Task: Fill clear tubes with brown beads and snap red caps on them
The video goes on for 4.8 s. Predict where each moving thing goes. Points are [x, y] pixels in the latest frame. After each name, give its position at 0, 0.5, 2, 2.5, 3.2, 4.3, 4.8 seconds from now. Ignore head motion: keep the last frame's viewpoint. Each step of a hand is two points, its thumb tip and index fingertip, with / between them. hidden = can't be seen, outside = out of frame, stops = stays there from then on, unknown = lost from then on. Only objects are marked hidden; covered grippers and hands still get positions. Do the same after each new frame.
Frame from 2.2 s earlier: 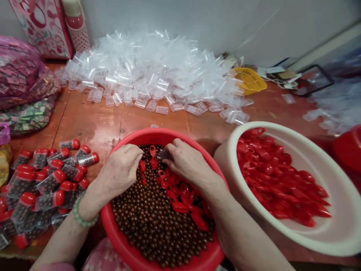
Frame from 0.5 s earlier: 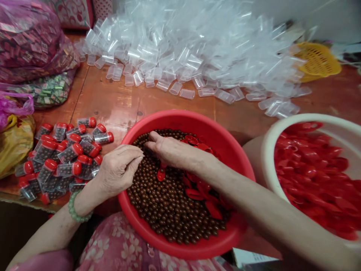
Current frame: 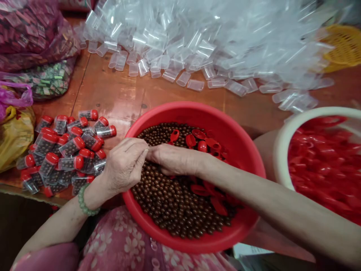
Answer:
clear plastic tube: [153, 154] [153, 160] [159, 148] [154, 143] [155, 140] [166, 143] [166, 150]
red plastic cap: hidden hidden [186, 135] [173, 143] [187, 136] [199, 132] [180, 137]
left hand: [144, 153]/[151, 152] [146, 172]/[158, 139] [173, 160]/[171, 151] [170, 152]/[168, 145] [172, 154]/[174, 147] [174, 156]/[181, 147] [178, 163]/[178, 154]
right hand: [155, 165]/[145, 165] [156, 173]/[141, 159] [223, 127]/[206, 127] [184, 142]/[176, 135] [182, 138]/[185, 125] [197, 138]/[200, 123] [185, 140]/[180, 126]

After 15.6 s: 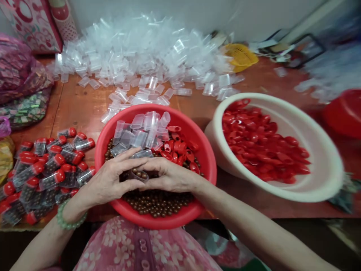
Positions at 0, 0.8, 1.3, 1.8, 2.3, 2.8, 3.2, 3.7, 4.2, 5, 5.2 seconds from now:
clear plastic tube: [137, 175] [139, 174] [133, 162] [132, 162] [126, 157] [133, 159] [131, 156] [131, 159] [129, 163] [124, 169] [128, 174]
red plastic cap: hidden [165, 155] [151, 155] [153, 165] [145, 156] [137, 147] [145, 150] [131, 148] [128, 152] [125, 157] [125, 162]
left hand: [141, 185]/[148, 159] [146, 176]/[147, 170] [143, 168]/[144, 164] [143, 167]/[145, 160] [137, 161]/[137, 156] [142, 163]/[142, 159] [139, 161]/[140, 157] [139, 162]/[144, 154] [137, 160]/[140, 157] [117, 142]/[140, 157] [125, 153]/[130, 161]
right hand: [138, 187]/[134, 185] [165, 159]/[164, 158] [164, 158]/[164, 152] [157, 168]/[156, 168] [143, 165]/[132, 162] [142, 146]/[131, 141] [150, 151]/[140, 146] [134, 149]/[133, 146] [123, 177]/[124, 147] [122, 173]/[115, 149] [124, 175]/[114, 154]

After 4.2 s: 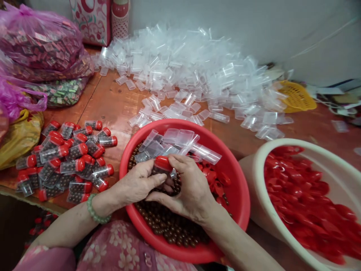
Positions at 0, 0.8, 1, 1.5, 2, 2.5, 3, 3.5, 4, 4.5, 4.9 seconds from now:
clear plastic tube: [161, 175] [155, 180] [156, 187] [118, 162] hidden hidden hidden hidden hidden hidden hidden
red plastic cap: [163, 163] [158, 168] [155, 173] [127, 162] hidden hidden hidden hidden hidden hidden hidden
clear plastic tube: hidden hidden hidden hidden [169, 174] [165, 180] [168, 190] [165, 189] [161, 188] [171, 184] [169, 183]
left hand: [175, 177]/[174, 172] [155, 149]/[174, 173] [154, 162]/[158, 173] [118, 150]/[126, 160] [78, 134]/[76, 131] [154, 171]/[156, 176] [150, 165]/[153, 172] [145, 163]/[150, 167] [146, 161]/[163, 159] [179, 198]/[188, 181] [177, 191]/[180, 184]
right hand: [149, 187]/[164, 158] [148, 183]/[155, 157] [150, 186]/[153, 163] [161, 176]/[177, 152] [168, 178]/[164, 170] [171, 182]/[162, 180] [167, 201]/[159, 187] [159, 190]/[152, 192] [160, 202]/[149, 184] [176, 195]/[164, 184] [213, 185]/[203, 183]

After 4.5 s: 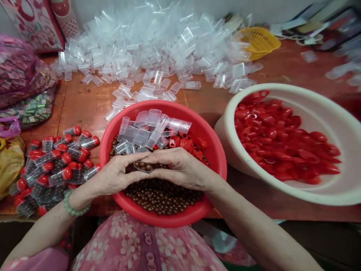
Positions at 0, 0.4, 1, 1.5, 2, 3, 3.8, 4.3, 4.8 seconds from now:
clear plastic tube: [143, 166] [142, 166] [143, 164] [144, 163] [141, 163] [133, 160] [127, 161] [126, 160] [129, 164]
red plastic cap: hidden [185, 153] [178, 144] [166, 145] [151, 149] [136, 153] [129, 154] [133, 150] [131, 150]
left hand: [152, 176]/[159, 159] [149, 171]/[153, 164] [158, 174]/[156, 170] [156, 172]/[155, 168] [154, 171]/[152, 169] [150, 167]/[147, 166] [142, 161]/[143, 163] [125, 137]/[140, 157] [120, 136]/[140, 164]
right hand: [148, 175]/[137, 169] [183, 155]/[176, 156] [177, 149]/[173, 143] [162, 148]/[161, 141] [149, 155]/[142, 145] [142, 156]/[134, 154] [131, 175]/[127, 154] [146, 150]/[149, 137] [121, 177]/[122, 142]

